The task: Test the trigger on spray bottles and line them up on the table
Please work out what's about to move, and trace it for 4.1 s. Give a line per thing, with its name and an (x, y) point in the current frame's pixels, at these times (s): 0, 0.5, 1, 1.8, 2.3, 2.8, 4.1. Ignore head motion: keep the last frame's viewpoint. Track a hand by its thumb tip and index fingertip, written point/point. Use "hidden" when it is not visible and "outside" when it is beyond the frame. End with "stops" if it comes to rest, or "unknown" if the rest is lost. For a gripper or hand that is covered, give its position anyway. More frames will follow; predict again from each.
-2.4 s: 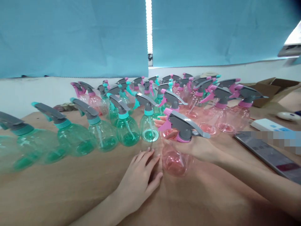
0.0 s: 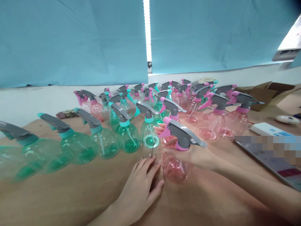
right hand: (168, 149)/(166, 146) (167, 148)/(168, 148) (169, 148)/(170, 148) (175, 147)/(170, 144) (171, 144)/(168, 140) (170, 142)/(167, 136) (175, 144)/(174, 143)

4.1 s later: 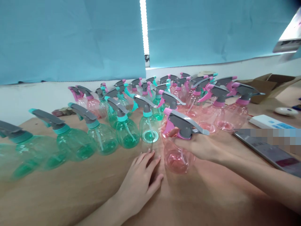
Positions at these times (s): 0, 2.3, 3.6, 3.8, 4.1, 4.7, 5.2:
pink spray bottle with grey head: (181, 145) hidden (182, 144) (181, 144) (182, 144) (205, 124) (194, 112)
left hand: (160, 174)/(162, 158) (160, 175)/(160, 158) (161, 174)/(161, 158) (161, 173)/(161, 158) (160, 171)/(161, 157) (179, 168)/(179, 155) (184, 163)/(185, 152)

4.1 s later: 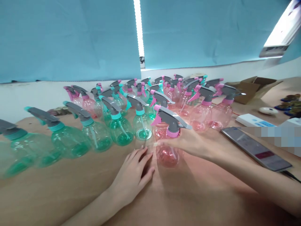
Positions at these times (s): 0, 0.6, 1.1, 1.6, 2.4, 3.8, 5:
pink spray bottle with grey head: (170, 139) (193, 122) (184, 112) (185, 109) stops
pink spray bottle with grey head: (202, 109) (202, 109) (202, 109) (202, 109) (203, 107) (162, 161) (171, 141)
left hand: (152, 167)/(153, 154) (169, 163)/(170, 151) (174, 159)/(176, 149) (181, 156)/(185, 146) (197, 150)/(200, 139) (167, 192)/(165, 151) (154, 174)/(157, 153)
right hand: (158, 141)/(159, 129) (187, 127)/(191, 119) (179, 114)/(185, 106) (207, 108)/(209, 104) (198, 107)/(204, 106) (154, 157)/(150, 153) (168, 138)/(158, 131)

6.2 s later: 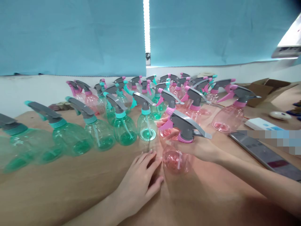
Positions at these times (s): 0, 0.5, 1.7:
pink spray bottle with grey head: (180, 146) (180, 146) (185, 140)
right hand: (172, 143)/(171, 141) (173, 142)/(169, 138) (180, 135)/(189, 135)

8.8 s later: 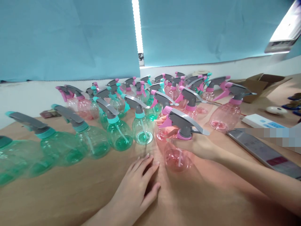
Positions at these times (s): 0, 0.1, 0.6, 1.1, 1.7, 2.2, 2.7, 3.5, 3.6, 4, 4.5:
pink spray bottle with grey head: (180, 143) (180, 142) (179, 143) (180, 143) (180, 143) (180, 143) (181, 145) (180, 145) (180, 144) (181, 144) (209, 143)
left hand: (155, 183)/(160, 165) (156, 182)/(160, 165) (156, 182)/(160, 164) (156, 183)/(160, 165) (156, 182)/(160, 165) (156, 182)/(160, 165) (156, 183)/(160, 164) (156, 182)/(160, 165) (156, 182)/(160, 165) (157, 181)/(159, 165) (170, 184)/(175, 169)
right hand: (173, 140)/(173, 140) (172, 139)/(171, 138) (168, 139)/(161, 130) (168, 139)/(164, 133) (169, 139)/(160, 127) (173, 141)/(170, 137) (174, 140)/(179, 140) (165, 142)/(157, 128) (164, 142)/(161, 134) (171, 150)/(177, 142) (207, 158)/(219, 148)

